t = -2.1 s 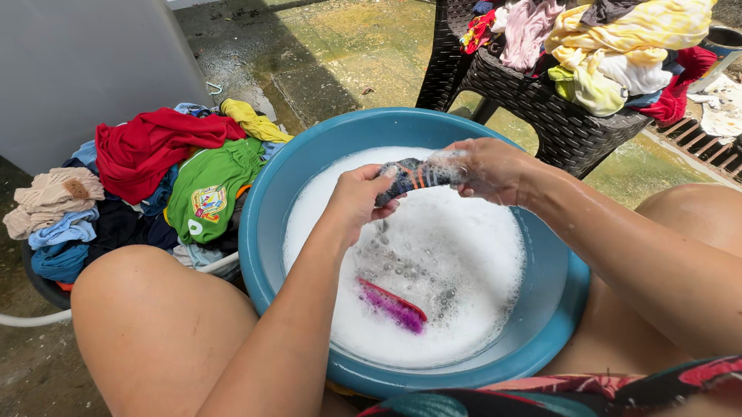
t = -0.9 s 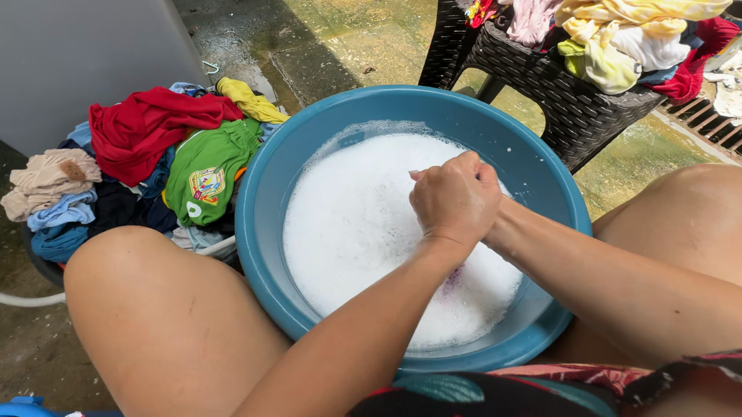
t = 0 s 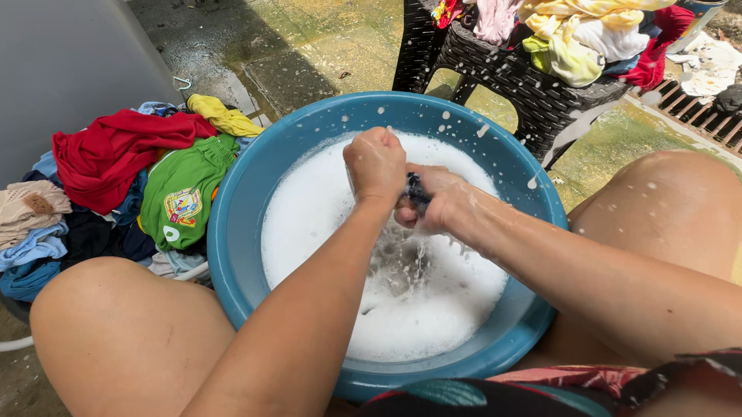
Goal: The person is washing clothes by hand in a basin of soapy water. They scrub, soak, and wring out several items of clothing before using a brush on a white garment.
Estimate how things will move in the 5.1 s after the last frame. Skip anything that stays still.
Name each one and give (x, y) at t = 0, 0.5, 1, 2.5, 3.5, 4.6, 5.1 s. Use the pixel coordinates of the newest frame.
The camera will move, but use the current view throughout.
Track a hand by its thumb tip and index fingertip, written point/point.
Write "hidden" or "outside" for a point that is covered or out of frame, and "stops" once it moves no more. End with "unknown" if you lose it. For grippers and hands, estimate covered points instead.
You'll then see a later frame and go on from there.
dark sock with orange and white stripes: (415, 192) (401, 190) (416, 166) (403, 240) (408, 236) (424, 55) (473, 33)
left hand: (399, 136)/(397, 152) (399, 170)/(400, 181) (412, 190)/(409, 195) (381, 223)/(370, 233) (382, 228)/(373, 233) (422, 79)/(414, 85) (393, 150)/(380, 147)
right hand: (394, 163)/(399, 175) (410, 159)/(404, 156) (427, 130)/(421, 136) (411, 219)/(423, 218) (418, 223)/(427, 222) (423, 33)/(424, 54) unknown

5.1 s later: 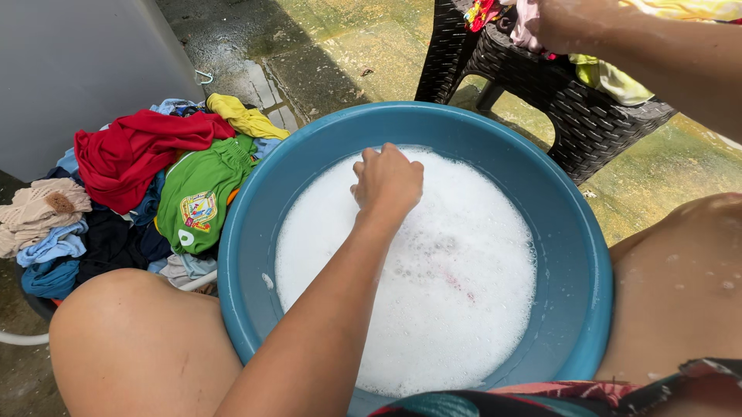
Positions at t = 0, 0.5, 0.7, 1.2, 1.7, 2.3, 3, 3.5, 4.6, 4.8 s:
dark sock with orange and white stripes: (524, 43) (593, 15) stops
white sock: hidden (405, 303) (400, 232) (420, 284) (449, 222) (428, 244) (440, 249) (415, 259) (423, 253) (418, 254)
left hand: (420, 174)/(404, 169) (423, 281)/(415, 281) (379, 177)/(396, 197) (396, 270)/(382, 267) (430, 161)/(425, 179) (418, 236)/(433, 235) (423, 243)/(432, 222) (380, 231)/(393, 239) (404, 226)/(426, 227) (401, 204)/(416, 208)

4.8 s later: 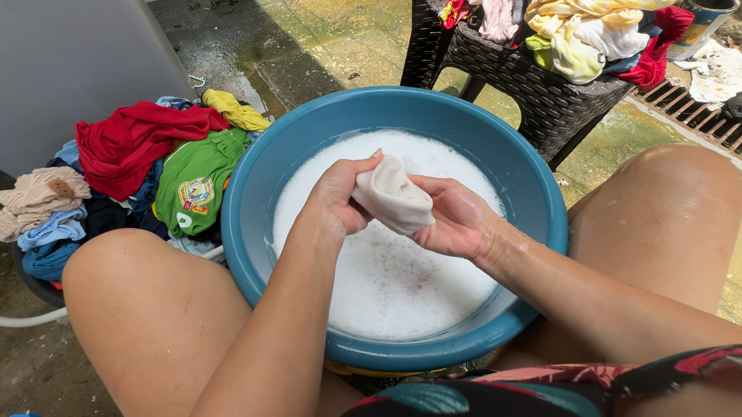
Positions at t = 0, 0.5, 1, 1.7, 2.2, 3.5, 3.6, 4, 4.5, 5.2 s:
white sock: (393, 196) (397, 171) (412, 185) (406, 216) (414, 176) (401, 199) (417, 211) (403, 182) (405, 195) (408, 210)
left hand: (378, 155)/(391, 162) (371, 149)/(392, 161) (396, 173)/(385, 180) (353, 212)/(351, 218) (409, 165)/(400, 186) (356, 208)/(359, 231) (346, 198)/(352, 228) (376, 162)/(400, 191) (442, 161)/(435, 187) (354, 185)/(347, 210)
right hand: (415, 172)/(385, 181) (426, 140)/(387, 154) (410, 165)/(397, 170) (399, 207)/(402, 209) (409, 148)/(398, 164) (401, 202)/(411, 214) (420, 223)/(417, 230) (403, 143)/(394, 164) (393, 169)/(403, 186) (394, 206)/(404, 210)

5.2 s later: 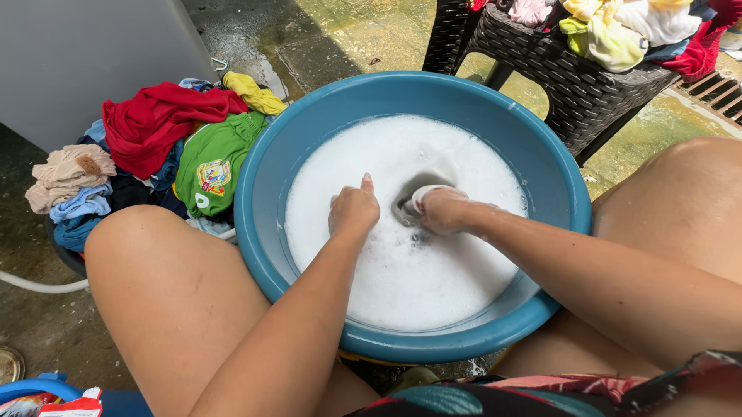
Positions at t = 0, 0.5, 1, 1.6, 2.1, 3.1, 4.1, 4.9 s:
white sock: (420, 202) (424, 198) (428, 195) (409, 215) (427, 181) (395, 150) hidden (430, 112)
left hand: (366, 174)/(358, 198) (455, 138)/(446, 152) (435, 139)/(435, 163) (396, 155)/(381, 171) (482, 100)/(469, 137) (377, 141)/(378, 139) (437, 87)/(436, 106) (437, 120)/(420, 120)
right hand: (405, 197)/(416, 201) (422, 144)/(425, 157) (418, 154)/(412, 168) (406, 162)/(398, 193) (430, 137)/(412, 158) (388, 172)/(400, 190) (416, 124)/(412, 131) (447, 63)/(410, 111)

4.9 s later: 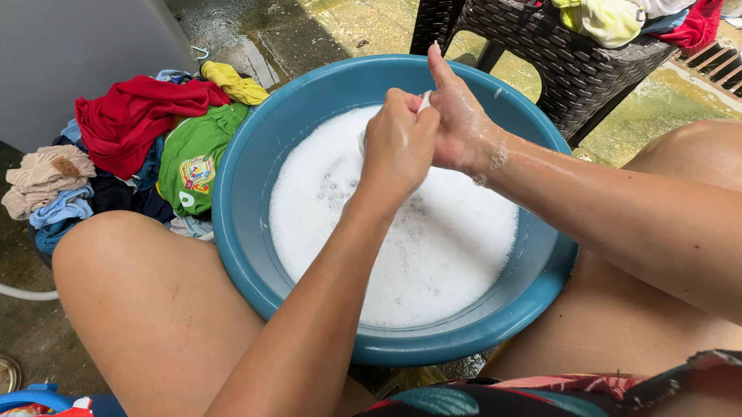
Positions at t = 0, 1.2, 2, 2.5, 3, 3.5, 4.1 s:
white sock: (424, 107) (386, 120) (414, 152) (428, 167) (416, 148) (414, 149) (411, 120)
left hand: (431, 116)/(414, 115) (356, 119)/(366, 136) (406, 118)/(407, 135) (377, 122)/(394, 125) (487, 71)/(474, 95) (351, 137)/(360, 149) (391, 97)/(401, 123)
right hand: (441, 52)/(404, 105) (394, 91)/(387, 99) (390, 108)/(397, 123) (414, 106)/(403, 135) (417, 119)/(420, 136) (415, 107)/(408, 132) (442, 59)/(418, 91)

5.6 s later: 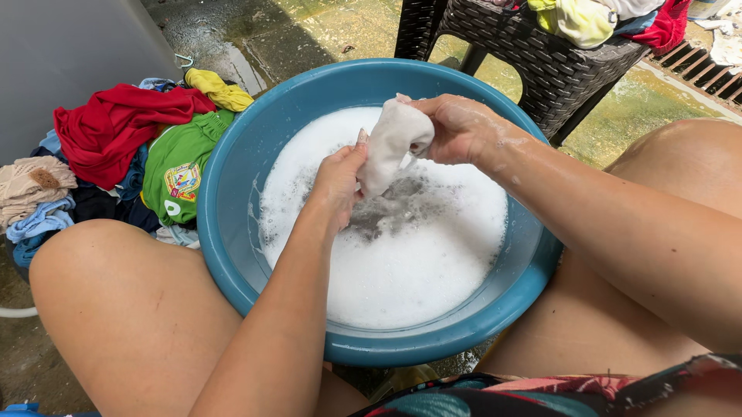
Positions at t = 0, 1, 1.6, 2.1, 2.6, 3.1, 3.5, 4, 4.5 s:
white sock: (394, 144) (400, 175) (386, 156) (390, 157) (376, 156) (385, 145) (401, 154) (391, 209) (350, 185)
left hand: (354, 129)/(365, 148) (413, 110)/(416, 125) (358, 109)/(381, 126) (359, 104)/(390, 118) (335, 106)/(365, 109) (357, 87)/(388, 93) (399, 80)/(401, 129) (386, 138)/(408, 169) (337, 168)/(341, 172)
right hand: (401, 100)/(396, 107) (393, 139)/(392, 154) (367, 100)/(364, 130) (374, 99)/(362, 125) (374, 112)/(367, 134) (398, 82)/(381, 104) (389, 128)/(397, 134) (391, 145)/(382, 153) (380, 162)/(383, 168)

